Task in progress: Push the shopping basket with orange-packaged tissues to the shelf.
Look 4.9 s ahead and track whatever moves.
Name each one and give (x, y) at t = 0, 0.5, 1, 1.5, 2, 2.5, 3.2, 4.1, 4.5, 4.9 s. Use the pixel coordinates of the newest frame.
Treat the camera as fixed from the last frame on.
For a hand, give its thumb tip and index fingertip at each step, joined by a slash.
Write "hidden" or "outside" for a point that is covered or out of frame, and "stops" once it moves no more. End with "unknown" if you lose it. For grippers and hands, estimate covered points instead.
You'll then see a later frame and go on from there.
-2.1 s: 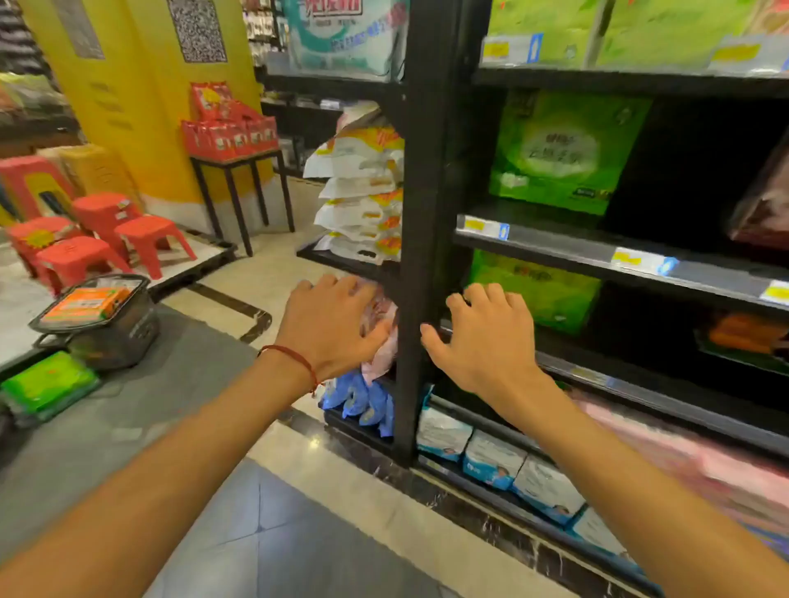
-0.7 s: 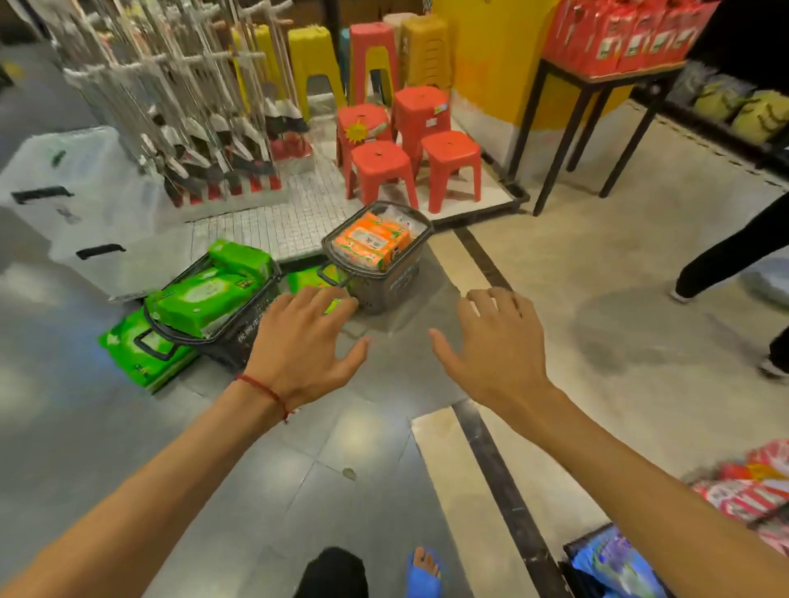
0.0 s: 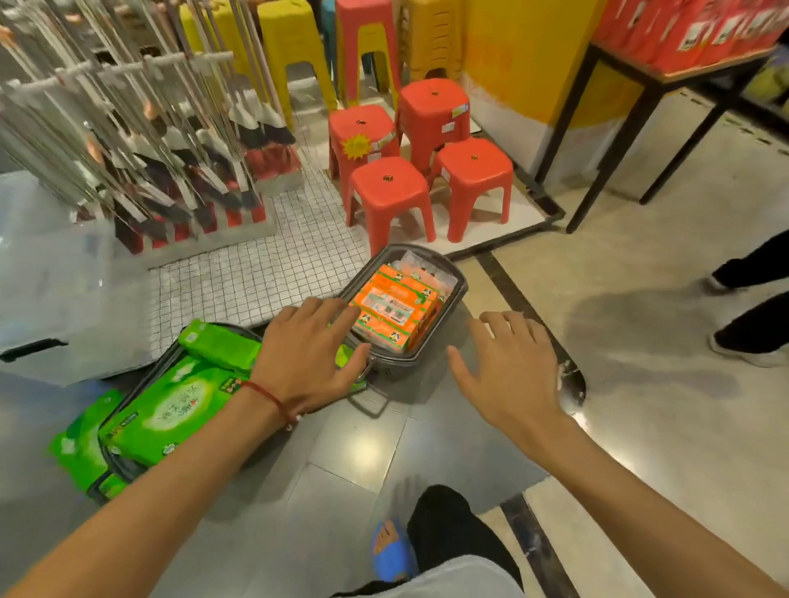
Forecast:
black shopping basket with orange tissue packs: (401, 308) (401, 308) (401, 308) (401, 308) (400, 310) (403, 310) (404, 347) outside outside outside
left hand: (364, 347)/(351, 320) (369, 214)/(364, 198) (368, 220)/(369, 213) (359, 270)/(363, 261) (363, 278)/(365, 264) (368, 271)/(372, 258) (404, 270)/(421, 256) outside outside unknown
right hand: (458, 344)/(479, 337) (444, 229)/(456, 230) (438, 249)/(448, 252) (436, 309)/(446, 306) (435, 312)/(449, 306) (443, 315)/(459, 311) (454, 389)/(484, 400) outside outside unknown

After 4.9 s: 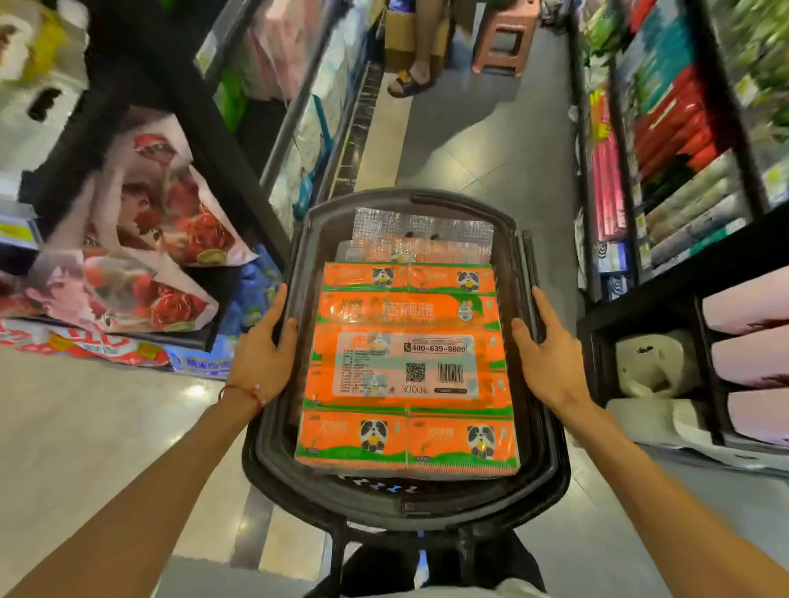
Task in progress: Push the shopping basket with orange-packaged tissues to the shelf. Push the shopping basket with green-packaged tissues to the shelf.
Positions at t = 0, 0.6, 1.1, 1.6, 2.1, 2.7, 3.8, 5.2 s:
black shopping basket with orange tissue packs: (409, 364) (424, 115) (420, 9) outside (415, 36) (409, 69) outside hidden
left hand: (291, 319)/(279, 284) (335, 98)/(325, 72) outside outside (372, 41)/(369, 31) (371, 75)/(368, 63) (375, 1)/(366, 3) (479, 192)/(468, 220)
right hand: (517, 318)/(539, 284) (501, 86)/(515, 66) outside outside (457, 47)/(467, 40) (445, 82)/(455, 76) outside (442, 153)/(416, 170)

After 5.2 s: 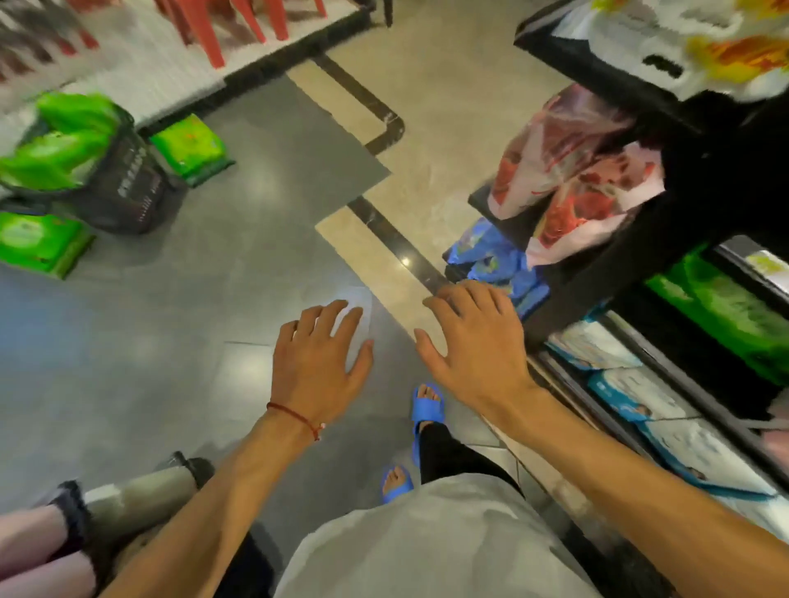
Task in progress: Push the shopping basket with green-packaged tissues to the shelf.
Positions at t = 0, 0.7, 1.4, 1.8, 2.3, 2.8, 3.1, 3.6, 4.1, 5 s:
large green 6+2 tissue pack: (52, 158) (52, 158) (52, 158) (52, 158) (52, 158) (52, 158) (52, 158) (52, 158) (52, 158) (79, 160)
left hand: (364, 339)/(351, 312) (201, 198)/(179, 191) (46, 53)/(31, 55) outside outside outside outside outside (13, 124)/(20, 117) (37, 125)/(40, 113)
right hand: (423, 326)/(433, 305) (258, 153)/(258, 141) (102, 18)/(112, 18) outside outside outside outside outside (85, 132)/(102, 133) (112, 141)/(123, 127)

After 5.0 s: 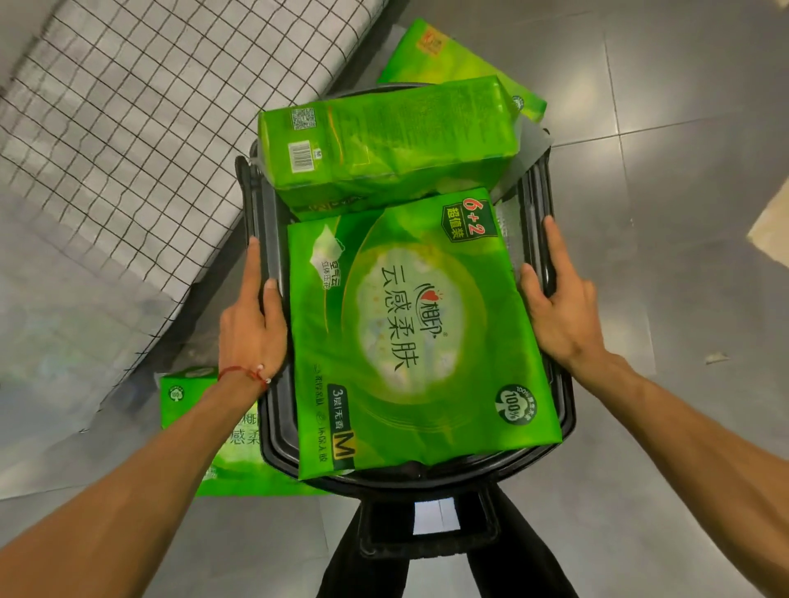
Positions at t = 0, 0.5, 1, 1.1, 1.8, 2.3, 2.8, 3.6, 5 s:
black shopping basket with green tissue packs: (407, 296) (488, 378) outside outside hidden hidden hidden hidden outside
large green 6+2 tissue pack: (413, 330) (509, 432) outside hidden hidden hidden hidden hidden outside
left hand: (269, 282)/(247, 238) (313, 293)/(299, 216) unknown
right hand: (526, 265)/(553, 214) (704, 370)/(766, 306) unknown

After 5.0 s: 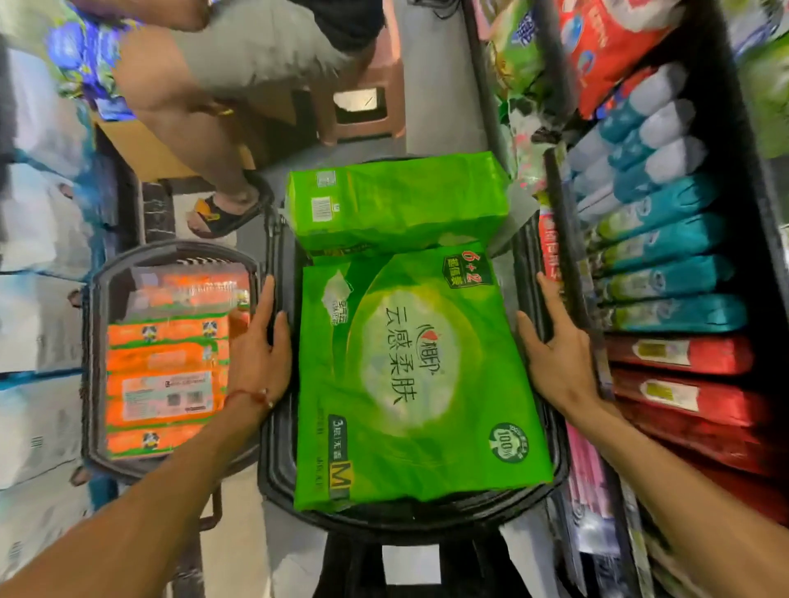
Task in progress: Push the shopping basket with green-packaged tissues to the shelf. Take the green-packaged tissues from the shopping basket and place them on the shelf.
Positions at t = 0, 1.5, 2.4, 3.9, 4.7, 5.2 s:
black shopping basket with green tissue packs: (411, 354) (397, 318) stops
large green 6+2 tissue pack: (413, 370) (396, 337) (396, 337) (396, 339) (426, 441) (422, 438)
left hand: (281, 314)/(267, 275) (321, 344)/(313, 320) (346, 473)/(356, 418) (313, 353)/(330, 327) (387, 371)/(381, 349) (421, 357)/(409, 353)
right hand: (522, 312)/(545, 269) (470, 334)/(479, 323) (482, 522)/(509, 496) (402, 379)/(417, 387) (456, 498)/(464, 482) (473, 485)/(464, 475)

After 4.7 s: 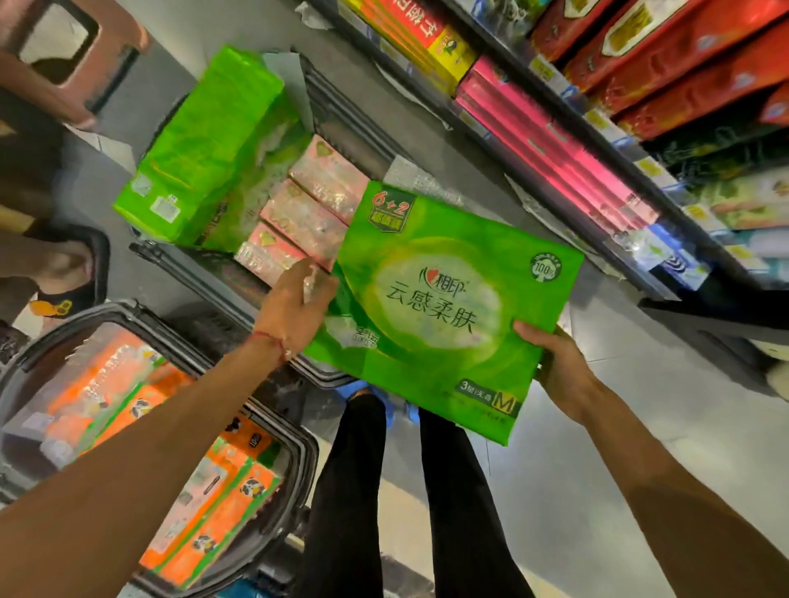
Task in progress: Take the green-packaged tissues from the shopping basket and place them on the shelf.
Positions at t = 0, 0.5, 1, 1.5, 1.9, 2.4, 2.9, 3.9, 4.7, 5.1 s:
large green 6+2 tissue pack: (441, 306) (436, 307) (360, 367) outside outside hidden hidden hidden hidden hidden
left hand: (338, 279)/(319, 266) (357, 232)/(354, 245) (191, 376)/(220, 348) outside unknown
right hand: (513, 328)/(509, 307) (518, 301)/(504, 301) (469, 268)/(454, 259) unknown

